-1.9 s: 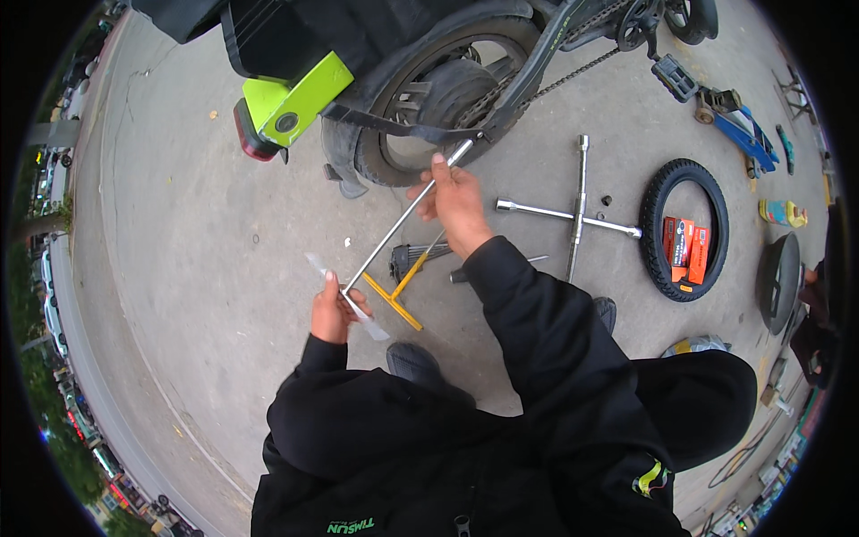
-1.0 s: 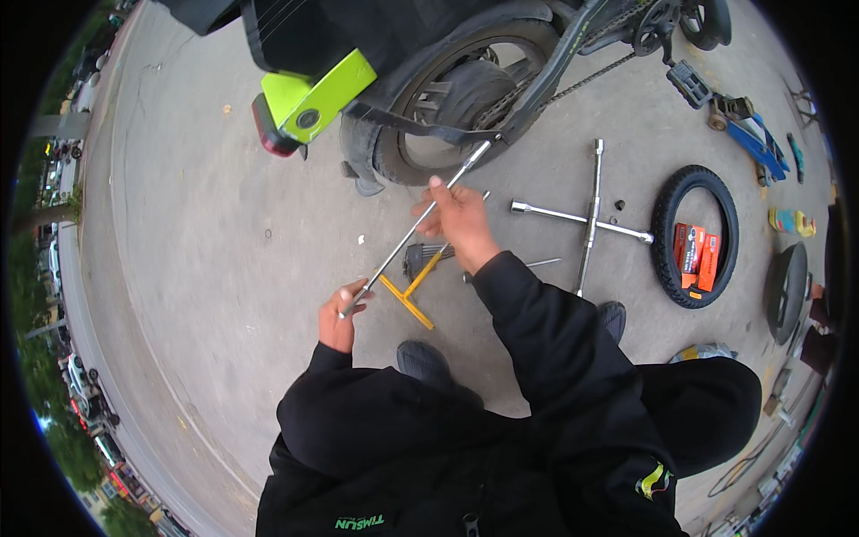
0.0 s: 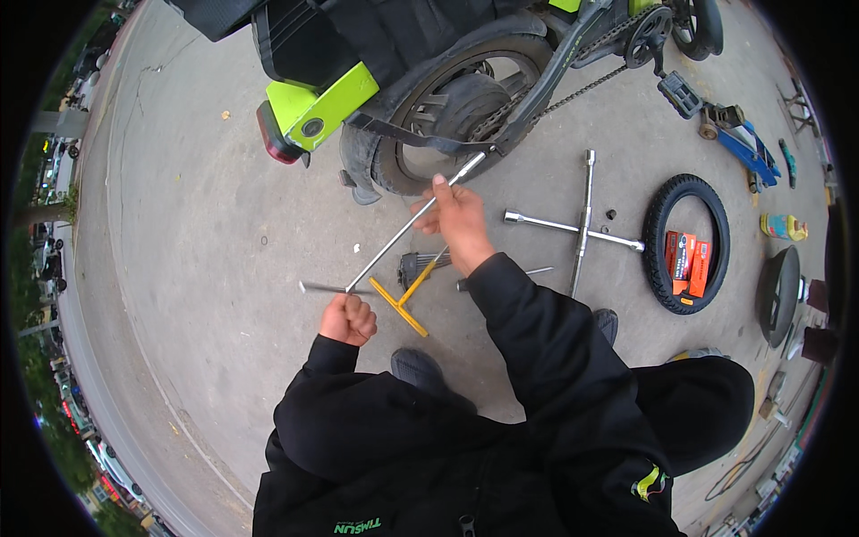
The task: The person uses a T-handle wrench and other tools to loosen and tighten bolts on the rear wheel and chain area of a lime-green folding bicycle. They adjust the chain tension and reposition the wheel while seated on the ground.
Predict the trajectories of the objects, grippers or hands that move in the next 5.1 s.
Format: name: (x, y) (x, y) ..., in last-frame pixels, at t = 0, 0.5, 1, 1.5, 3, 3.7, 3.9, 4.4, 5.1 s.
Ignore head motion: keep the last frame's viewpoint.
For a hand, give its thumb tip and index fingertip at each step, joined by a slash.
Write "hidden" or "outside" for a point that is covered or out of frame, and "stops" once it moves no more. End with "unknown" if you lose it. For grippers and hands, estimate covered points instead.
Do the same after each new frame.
left hand: (338, 287)/(364, 301) (336, 292)/(360, 301) (342, 298)/(357, 303) (348, 295)/(361, 298) (344, 286)/(367, 298) (345, 292)/(355, 291) (346, 291)/(364, 296) (342, 281)/(360, 309) (353, 298)/(353, 290)
right hand: (438, 176)/(425, 199) (442, 172)/(430, 192) (446, 168)/(435, 190) (449, 167)/(437, 189) (451, 162)/(441, 183) (452, 162)/(440, 183) (452, 162)/(440, 184) (454, 160)/(444, 179) (458, 156)/(447, 177)

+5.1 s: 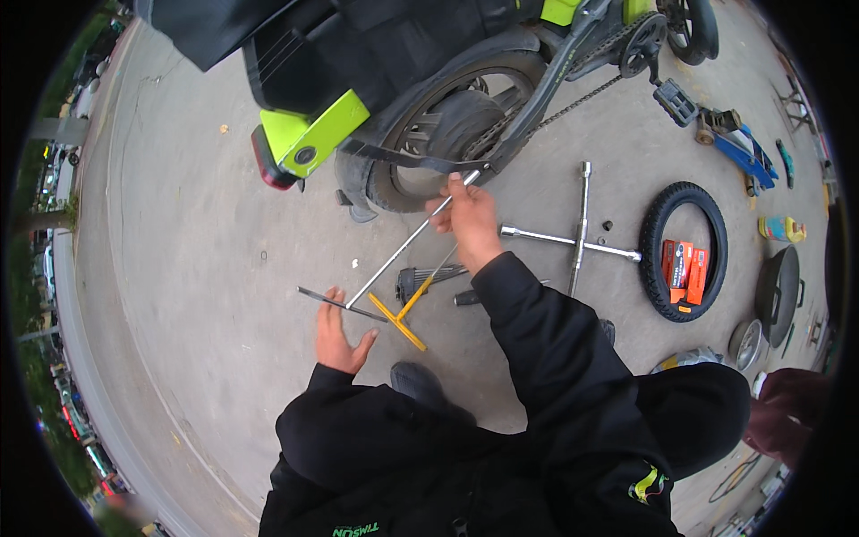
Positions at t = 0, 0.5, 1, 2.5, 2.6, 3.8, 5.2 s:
silver T-handle socket wrench: (408, 242) (410, 241) (401, 271) (474, 280) (474, 285) (338, 468) (338, 509)
yellow T-handle wrench: (415, 297) (415, 297) (415, 297) (423, 289) (421, 293) outside outside
chrome cross lug wrench: (581, 243) (581, 243) (581, 243) (537, 308) (541, 309) (643, 330) (598, 272)
hex key set in black holder: (413, 281) (413, 281) (413, 281) (434, 284) (433, 287) (288, 495) outside
black-handled screwdriver: (468, 298) (468, 298) (468, 298) (525, 263) (528, 265) (641, 308) (579, 285)
left hand: (351, 313)/(352, 305) (353, 319)/(338, 294) (345, 310)/(362, 331) (418, 296)/(411, 286) (419, 299)/(411, 290) (284, 489)/(277, 478) (289, 536)/(281, 528)
right hand: (453, 173)/(442, 193) (457, 171)/(446, 190) (566, 196)/(576, 202) (508, 301)/(509, 301) (512, 304)/(513, 304) (608, 316)/(603, 311) (578, 256)/(576, 252)

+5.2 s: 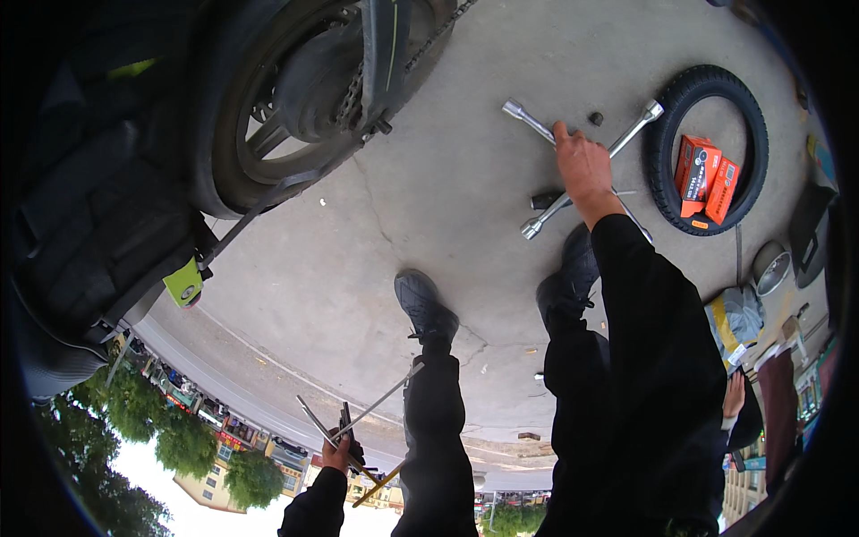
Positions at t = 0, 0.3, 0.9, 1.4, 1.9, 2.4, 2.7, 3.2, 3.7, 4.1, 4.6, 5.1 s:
silver T-handle socket wrench: (377, 401) (381, 401) (373, 395) (311, 419) (201, 421) (53, 286) (54, 117) hidden outside (212, 40) (201, 62) (138, 84)
yellow T-handle wrench: (366, 471) (369, 471) (363, 466) (338, 476) (261, 471) (77, 385) (27, 222) hidden hidden outside outside outside
chrome cross lug wrench: (591, 169) (590, 165) (598, 230) (672, 456) (623, 477) (409, 476) (268, 439) (123, 324) (78, 237) (133, 124) (183, 119) (210, 34)
hex key set in black holder: (350, 440) (355, 439) (347, 436) (318, 456) (242, 455) (58, 360) hidden hidden outside outside outside outside
black-handled screwdriver: (554, 200) (579, 202) (579, 202) (579, 202) (579, 202) (579, 202) (579, 202) (579, 202) (579, 202) hidden hidden hidden
left hand: (345, 436)/(340, 429) (351, 437)/(345, 430) (342, 430)/(336, 423) (309, 448)/(315, 447) (234, 442)/(244, 439) (51, 337)/(60, 333) unknown
right hand: (567, 143)/(564, 137) (576, 147)/(574, 138) (581, 215)/(579, 201) (628, 462)/(640, 451) (601, 502)/(611, 496) (382, 486)/(399, 479) (251, 442)/(261, 441) (122, 312)/(134, 313) (88, 225)/(109, 214) (153, 114)/(173, 109) (194, 128)/(221, 120) (212, 49)/(240, 42)

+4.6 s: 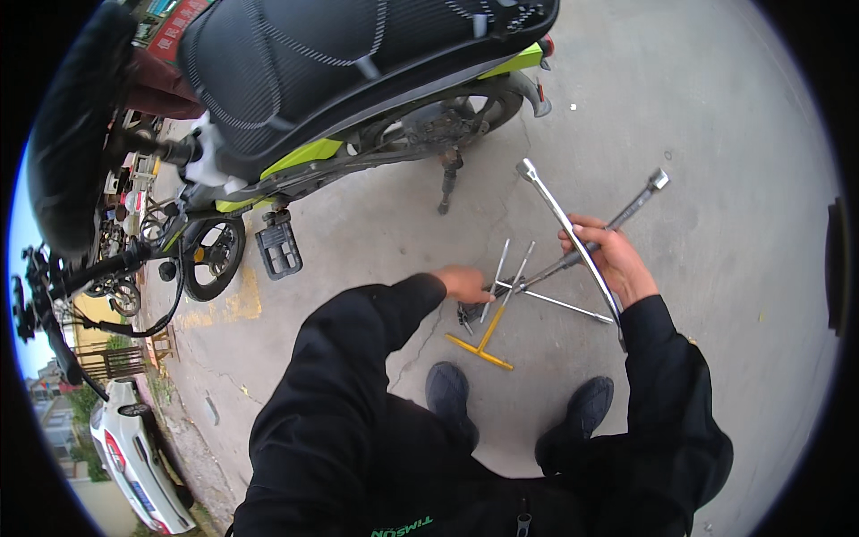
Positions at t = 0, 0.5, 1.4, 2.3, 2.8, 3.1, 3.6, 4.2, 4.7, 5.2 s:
chrome cross lug wrench: (581, 251) (508, 291) (472, 274) (487, 250) (616, 247) (618, 256) stops
hex key set in black holder: (472, 307) (476, 305) (476, 305) (476, 305) (476, 305) (479, 304) (463, 291) (497, 265) (498, 261) (489, 253)
left hand: (488, 294)/(473, 292) (486, 215)/(491, 230) (464, 198)/(464, 208) (470, 175)/(475, 186) (488, 231)/(483, 228) (480, 304)/(474, 281) (468, 287)/(461, 284) (505, 275)/(504, 268) (499, 247)/(496, 237) (471, 234)/(487, 238)
right hand: (578, 230)/(568, 222) (512, 269)/(505, 259) (469, 302)/(468, 307) (493, 290)/(493, 296) (603, 273)/(601, 289) (539, 302)/(543, 288) (500, 309)/(508, 301) (504, 274)/(500, 268) (500, 267)/(497, 255) (524, 255)/(518, 241)

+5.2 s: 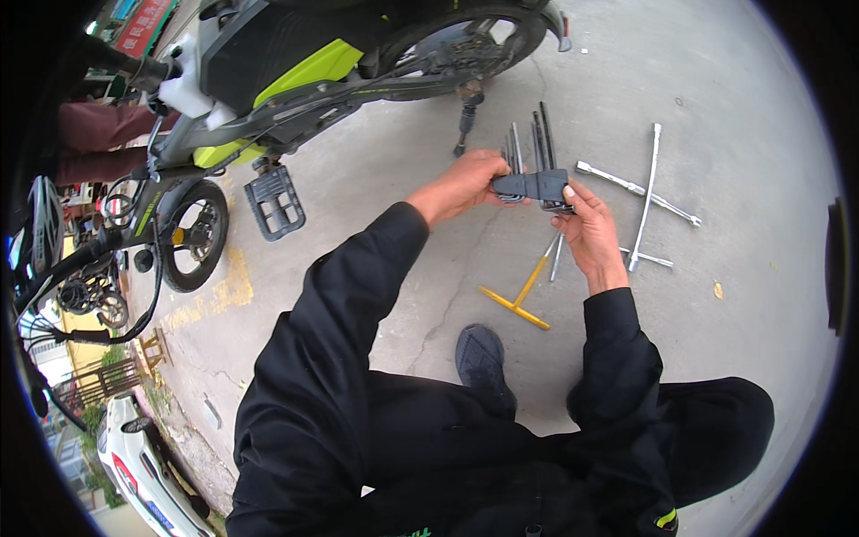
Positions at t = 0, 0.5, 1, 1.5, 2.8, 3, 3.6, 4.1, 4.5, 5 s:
hex key set in black holder: (533, 185) (538, 185) (520, 185) (510, 194) (497, 189) (497, 186) (499, 186) (500, 184) (499, 177) (498, 176)
left hand: (508, 167)/(523, 172) (538, 163)/(541, 175) (518, 165)/(526, 179) (516, 175)/(517, 184) (505, 170)/(506, 180) (508, 164)/(508, 174) (511, 162)/(511, 171) (510, 161)/(511, 173) (505, 156)/(508, 168) (504, 157)/(505, 164)
right hand: (568, 187)/(557, 175) (606, 183)/(555, 183) (529, 194)/(518, 196) (521, 213)/(527, 213) (511, 210)/(518, 211) (510, 208)/(514, 203) (512, 205)/(514, 195) (519, 202)/(527, 202) (518, 200)/(527, 207) (520, 201)/(527, 199)

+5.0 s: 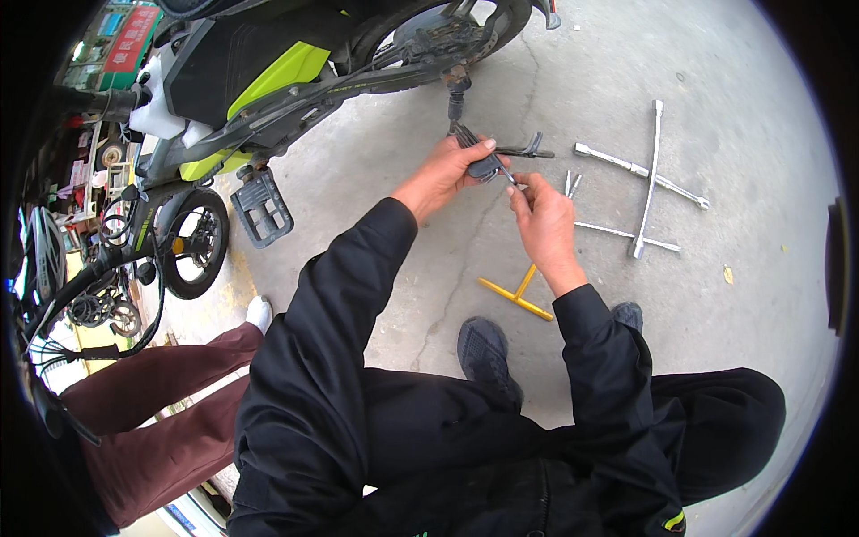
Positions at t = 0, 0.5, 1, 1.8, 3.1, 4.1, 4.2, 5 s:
hex key set in black holder: (487, 165) (492, 171) (485, 219) (457, 241) stops
single long hex key: (511, 180) (513, 189) (589, 129) (490, 68) (479, 77) (480, 59) stops
left hand: (494, 144)/(496, 151) (495, 152)/(497, 157) (475, 214)/(474, 210) (459, 85)/(470, 89) (436, 77)/(450, 80) (441, 69)/(453, 71) (441, 69)/(453, 72) (438, 70)/(458, 80)
right hand: (513, 190)/(520, 187) (518, 203)/(529, 206) (588, 162)/(570, 160) (474, 84)/(467, 88) (485, 66)/(470, 73) (483, 46)/(472, 59) (483, 46)/(473, 59) (498, 58)/(507, 59)

